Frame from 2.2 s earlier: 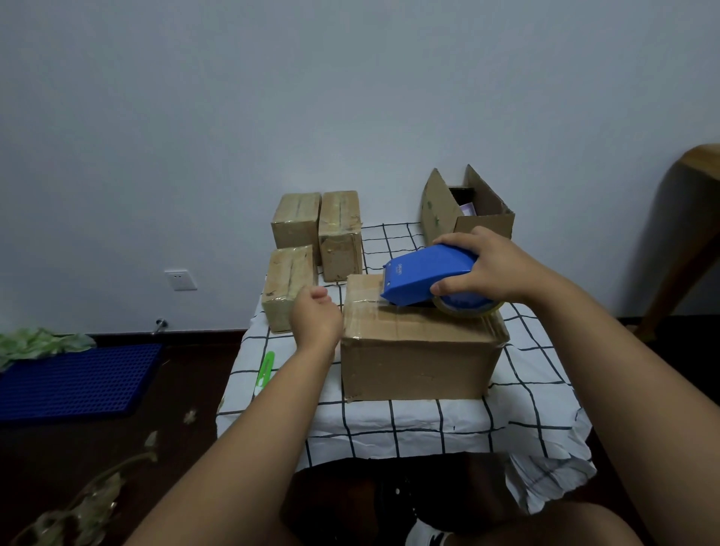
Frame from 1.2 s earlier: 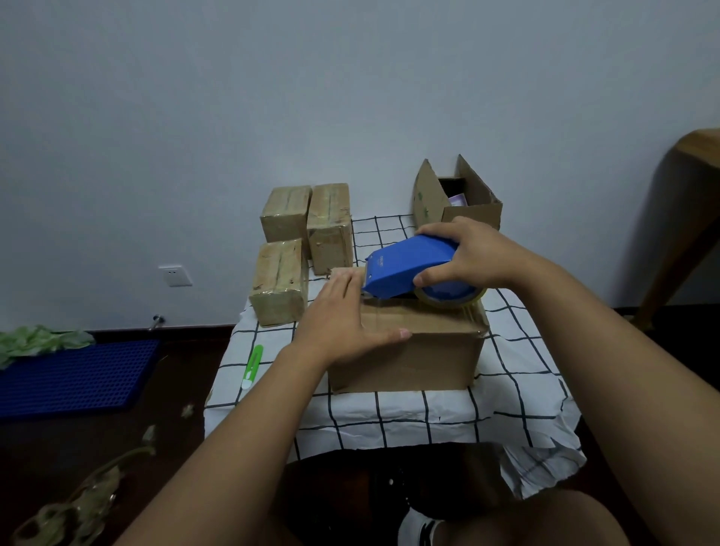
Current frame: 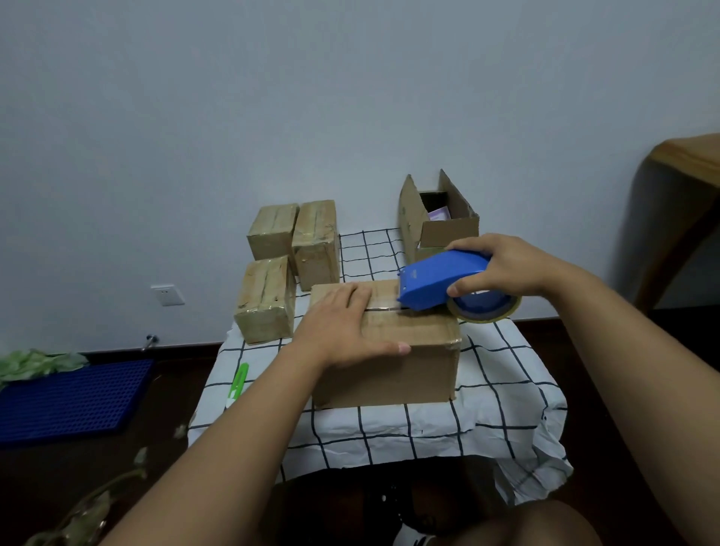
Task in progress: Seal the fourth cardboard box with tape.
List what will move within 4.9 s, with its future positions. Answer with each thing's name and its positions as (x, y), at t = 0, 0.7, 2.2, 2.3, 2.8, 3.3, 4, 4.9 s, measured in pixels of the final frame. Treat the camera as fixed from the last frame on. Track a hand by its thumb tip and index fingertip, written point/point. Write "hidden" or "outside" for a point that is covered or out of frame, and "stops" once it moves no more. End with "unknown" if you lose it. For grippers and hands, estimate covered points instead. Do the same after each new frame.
blue tape dispenser: (452, 283) (456, 283) (503, 304) (503, 305) (515, 306) (511, 299) (500, 293) (510, 284)
left hand: (405, 345)/(368, 281) (435, 346)/(399, 278) (489, 345)/(444, 276) (481, 344)/(444, 277) (472, 344)/(451, 279) (473, 341)/(462, 299) (474, 342)/(457, 300) (475, 343)/(462, 311)
right hand: (448, 285)/(444, 245) (461, 288)/(454, 251) (504, 314)/(499, 277) (508, 312)/(503, 275) (520, 315)/(509, 276) (511, 308)/(502, 272) (503, 307)/(497, 268) (503, 299)/(524, 262)

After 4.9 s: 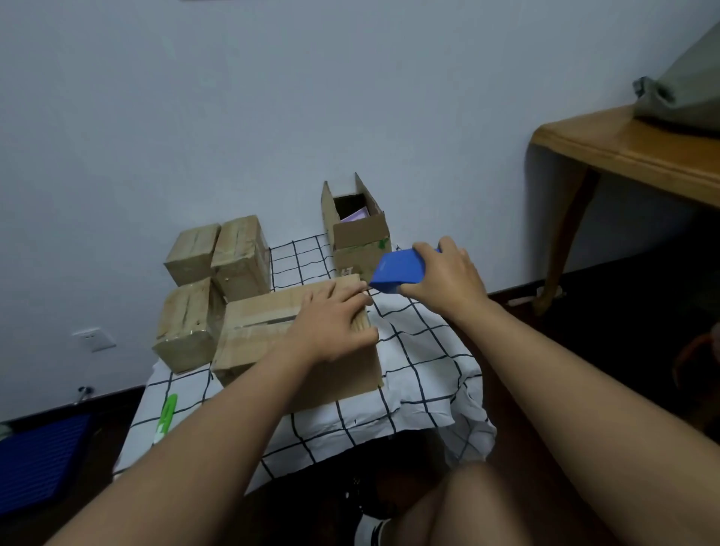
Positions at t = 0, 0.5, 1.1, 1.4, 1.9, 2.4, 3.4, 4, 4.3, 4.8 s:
blue tape dispenser: (405, 270) (401, 255) (356, 239) (326, 262) (306, 269) (283, 279) (260, 283) (217, 282) (237, 286) (373, 258)
large closed cardboard box: (300, 346) (303, 344) (303, 344) (299, 347) (293, 351) (293, 354) (284, 354) (278, 350) (281, 351) (295, 348)
left hand: (377, 330)/(370, 302) (376, 328)/(369, 313) (320, 303)/(304, 277) (297, 353)/(274, 302) (299, 354)/(266, 301) (299, 355)/(269, 307) (265, 361)/(218, 323) (250, 365)/(223, 337) (263, 356)/(233, 360) (277, 356)/(256, 320)
right hand: (400, 285)/(415, 249) (393, 268)/(421, 236) (355, 243)/(366, 221) (323, 265)/(327, 234) (300, 277)/(306, 243) (282, 285)/(293, 252) (253, 287)/(264, 259) (214, 289)/(221, 263) (232, 292)/(240, 261) (366, 267)/(380, 240)

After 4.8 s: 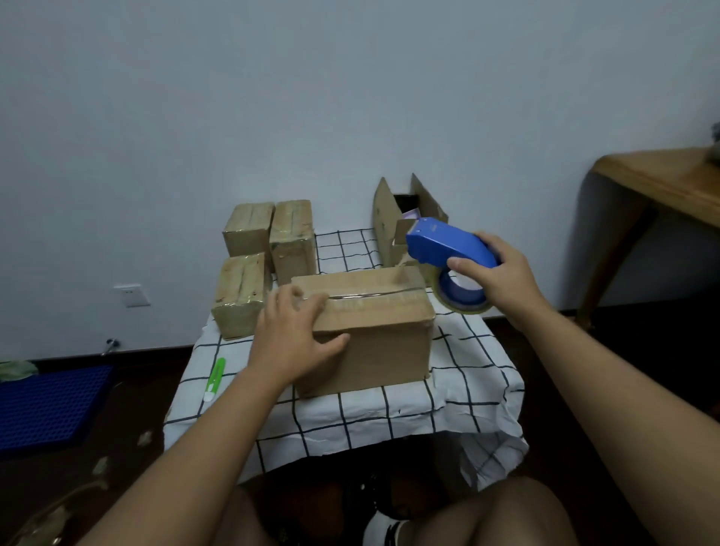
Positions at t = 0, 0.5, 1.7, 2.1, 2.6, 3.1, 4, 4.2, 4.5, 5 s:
blue tape dispenser: (452, 257) (437, 258) (389, 270) (386, 277) (396, 294) (387, 315) (411, 289) (414, 290) (435, 293) (433, 290)
large closed cardboard box: (363, 331) (341, 318) stops
left hand: (345, 336)/(325, 299) (361, 331)/(325, 305) (344, 331)/(338, 291) (332, 328)/(335, 295) (299, 273)/(332, 311) (315, 308)/(316, 319) (265, 296)/(263, 303) (273, 299)/(268, 309) (295, 311)/(293, 322) (296, 318)/(294, 327)
right hand: (447, 264)/(460, 241) (433, 261)/(449, 245) (388, 273)/(402, 246) (385, 280)/(396, 252) (396, 302)/(399, 265) (392, 330)/(386, 281) (410, 306)/(404, 258) (417, 304)/(410, 256) (431, 303)/(424, 258) (430, 298)/(420, 256)

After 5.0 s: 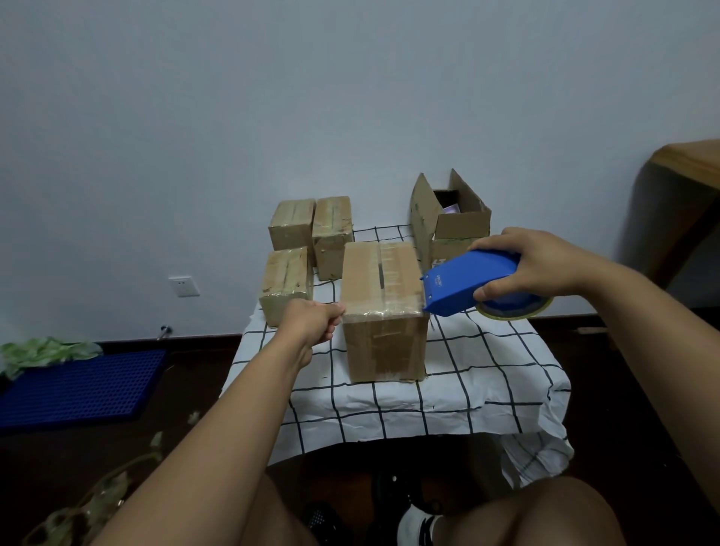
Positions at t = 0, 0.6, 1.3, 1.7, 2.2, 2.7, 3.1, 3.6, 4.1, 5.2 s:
blue tape dispenser: (479, 283) (476, 293) (482, 299) (499, 305) (488, 296) (483, 297) (477, 262) (457, 250) (486, 279) (471, 264)
left hand: (342, 307)/(341, 316) (343, 307)/(334, 307) (428, 329)/(418, 304) (423, 329)/(414, 312) (418, 328)/(418, 306) (429, 312)/(421, 309) (426, 310)/(418, 310) (423, 313)/(412, 315) (438, 317)/(417, 318) (413, 325)/(412, 311)
right hand: (476, 290)/(466, 249) (472, 300)/(461, 263) (479, 307)/(469, 267) (500, 314)/(493, 278) (479, 304)/(468, 274) (481, 311)/(486, 274) (472, 261)/(493, 242) (455, 250)/(470, 240) (486, 277)/(502, 266) (469, 261)/(484, 251)

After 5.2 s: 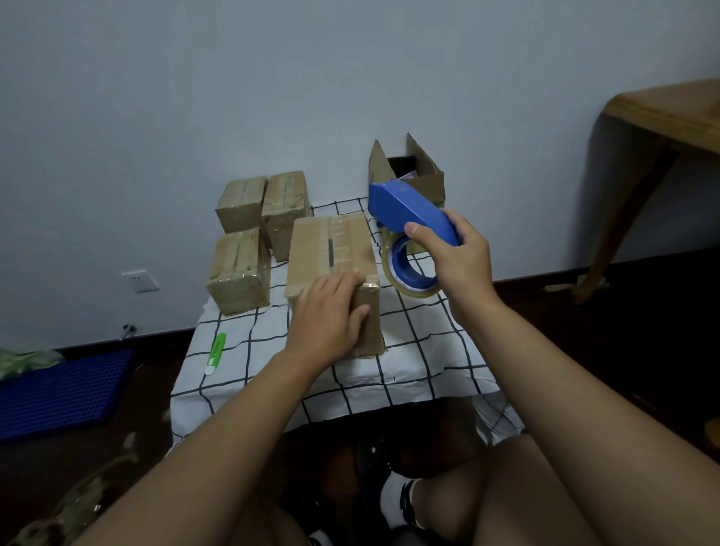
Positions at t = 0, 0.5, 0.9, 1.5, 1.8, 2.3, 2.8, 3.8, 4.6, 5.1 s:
blue tape dispenser: (413, 227) (377, 206) (360, 217) (343, 217) (340, 217) (323, 217) (316, 222) stops
large closed cardboard box: (334, 285) (332, 285) (331, 287) (329, 288) (330, 288) (323, 290) (322, 291) (322, 292) (323, 294) (328, 292)
left hand: (362, 298)/(361, 283) (365, 310)/(356, 267) (336, 287)/(323, 288) (331, 285)/(324, 283) (323, 310)/(321, 282) (315, 303)/(313, 282) (304, 296)/(303, 285) (290, 309)/(274, 277) (320, 323)/(284, 296) (322, 320)/(295, 300)
right hand: (410, 223)/(427, 212) (371, 203)/(391, 193) (350, 218)/(378, 198) (329, 222)/(358, 204) (327, 222)/(356, 204) (309, 219)/(335, 204) (305, 221)/(332, 208) (309, 221)/(333, 207) (307, 221)/(330, 209) (306, 223)/(326, 211)

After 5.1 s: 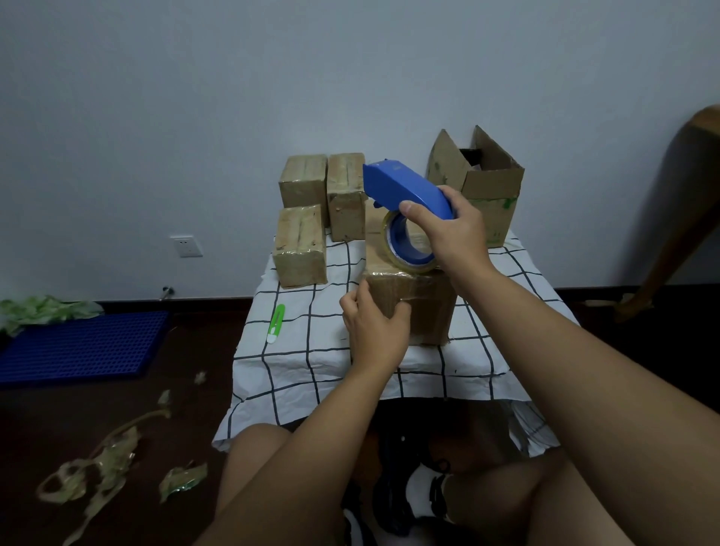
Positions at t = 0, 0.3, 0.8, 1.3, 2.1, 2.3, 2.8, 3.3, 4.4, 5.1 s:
blue tape dispenser: (409, 206) (412, 204) (412, 205) (497, 164) (523, 178) (533, 183) (519, 205) (482, 210) (465, 261) (464, 286)
large closed cardboard box: (407, 276) (409, 275) (409, 276) (413, 267) (423, 286) (417, 281) (425, 270) (410, 274) stops
left hand: (401, 303)/(371, 279) (392, 289)/(363, 260) (382, 281)/(373, 278) (457, 272)/(404, 238) (416, 293)/(424, 243) (443, 291)/(450, 252) (449, 289)/(445, 261) (408, 279)/(414, 263) (394, 258)/(400, 259) (388, 294)/(392, 293)
right hand: (406, 202)/(422, 193) (407, 201)/(422, 193) (406, 201)/(424, 192) (504, 156)/(517, 158) (531, 170)/(540, 168) (547, 176)/(555, 173) (530, 201)/(539, 193) (487, 205)/(498, 193) (483, 272)/(474, 225) (469, 325)/(474, 251)

